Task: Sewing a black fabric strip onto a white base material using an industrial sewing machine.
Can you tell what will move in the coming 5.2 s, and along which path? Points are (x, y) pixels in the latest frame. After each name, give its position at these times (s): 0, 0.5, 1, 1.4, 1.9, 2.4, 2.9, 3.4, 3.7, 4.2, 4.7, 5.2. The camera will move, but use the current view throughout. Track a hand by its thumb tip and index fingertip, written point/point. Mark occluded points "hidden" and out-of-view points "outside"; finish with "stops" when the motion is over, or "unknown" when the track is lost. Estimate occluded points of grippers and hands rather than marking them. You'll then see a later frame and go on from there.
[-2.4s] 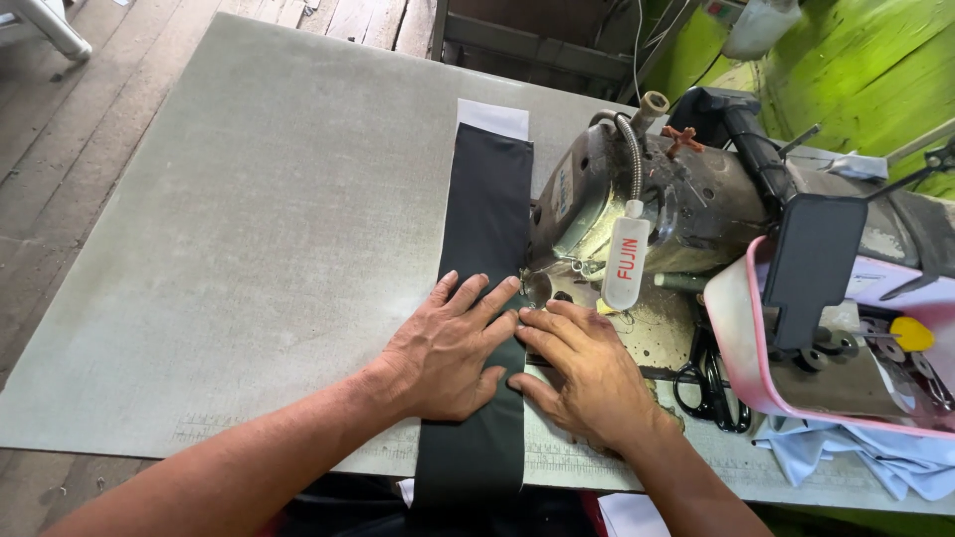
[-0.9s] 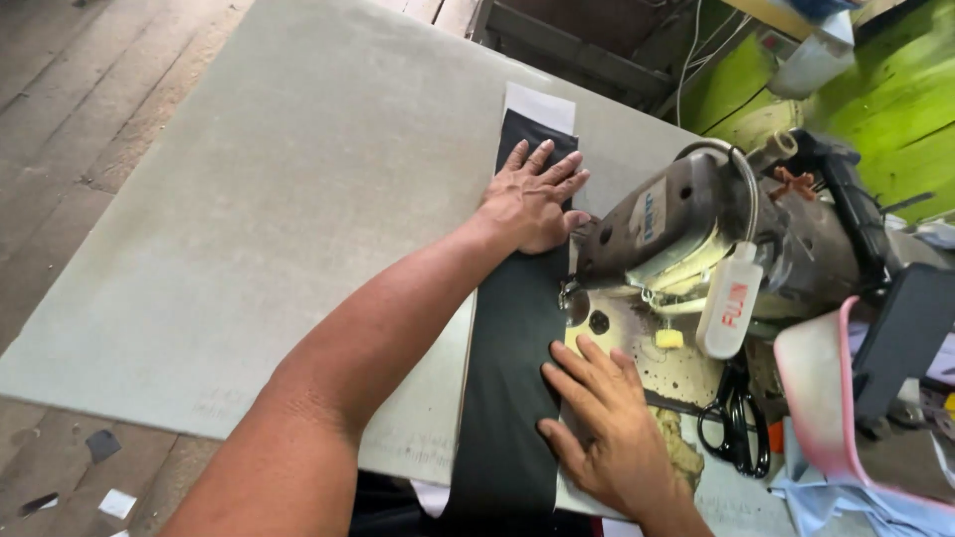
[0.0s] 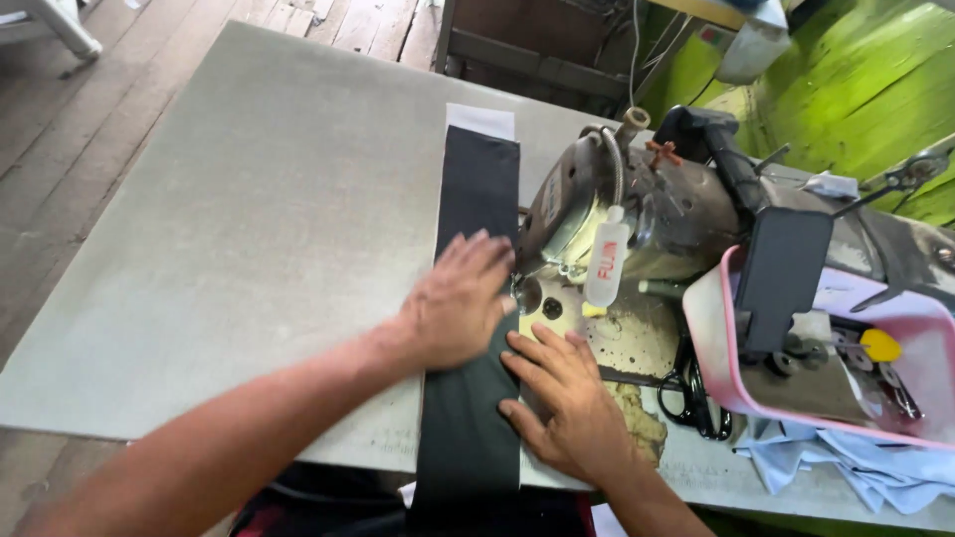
black fabric strip on white backing: (475, 306) (475, 306) (480, 293) (482, 301) (476, 297) (474, 296) (476, 287) (474, 283) (476, 282) (479, 279) stops
left hand: (509, 300)/(516, 252) (503, 367)/(511, 317) (506, 371)/(513, 328) (506, 369)/(517, 320) (513, 394)/(517, 323) (512, 427)/(517, 395) (493, 378)/(507, 321) (492, 375)/(506, 321) (492, 371)/(506, 318) (493, 364)/(510, 309) (513, 449)/(518, 405) (488, 384)/(502, 325)
right hand: (501, 404)/(506, 357) (509, 382)/(514, 336) (513, 376)/(516, 334) (512, 376)/(518, 324) (517, 368)/(523, 321) (505, 382)/(508, 337) (505, 372)/(509, 335) (504, 369)/(509, 333) (506, 362)/(510, 329) (509, 358)/(512, 324) (506, 378)/(506, 337) (500, 384)/(505, 340)

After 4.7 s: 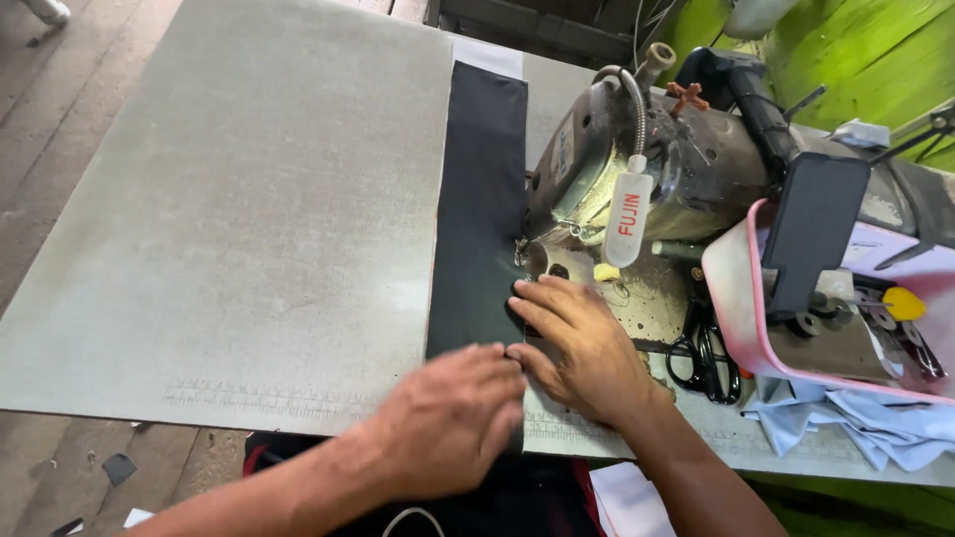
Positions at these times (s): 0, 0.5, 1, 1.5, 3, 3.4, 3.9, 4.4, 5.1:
black fabric strip on white backing: (476, 242) (480, 238) (481, 232) (478, 223) (485, 226) (488, 226) (486, 219) stops
left hand: (524, 418)/(528, 373) (496, 352)/(509, 293) (496, 349)/(513, 289) (512, 405)/(514, 316) (503, 364)/(515, 303) (498, 355)/(513, 298) (496, 354)/(510, 296) (496, 345)/(511, 287) (507, 425)/(516, 381)
right hand: (514, 346)/(514, 305) (508, 352)/(513, 308) (510, 344)/(513, 301) (519, 341)/(522, 300) (510, 365)/(518, 318) (510, 354)/(515, 313) (509, 350)/(514, 311) (510, 339)/(513, 302) (513, 377)/(513, 333)

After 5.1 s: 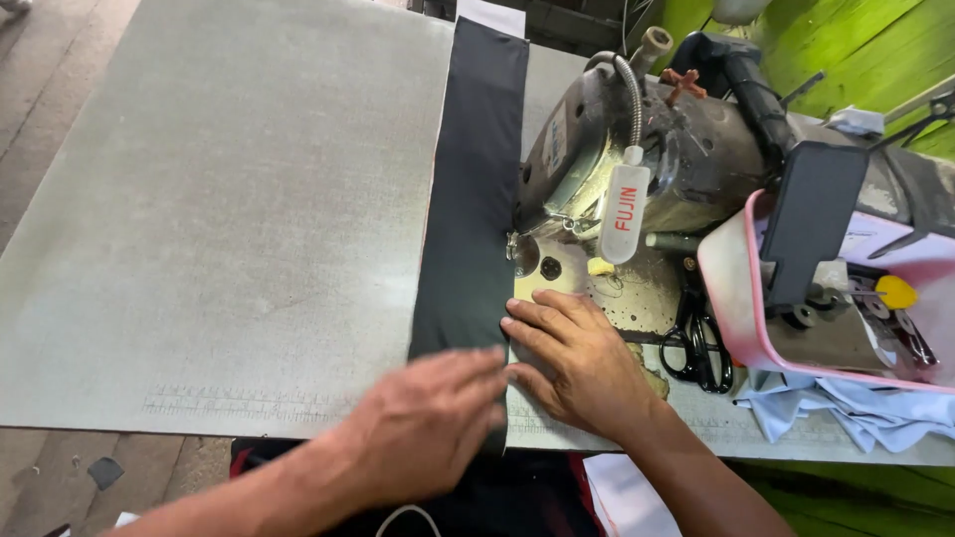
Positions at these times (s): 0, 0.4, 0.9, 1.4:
left hand: (500, 415)/(509, 371) (486, 360)/(507, 297) (490, 366)/(509, 300) (501, 321)/(508, 269)
right hand: (505, 366)/(505, 323) (497, 361)/(505, 312) (506, 361)/(511, 290) (507, 365)/(517, 296)

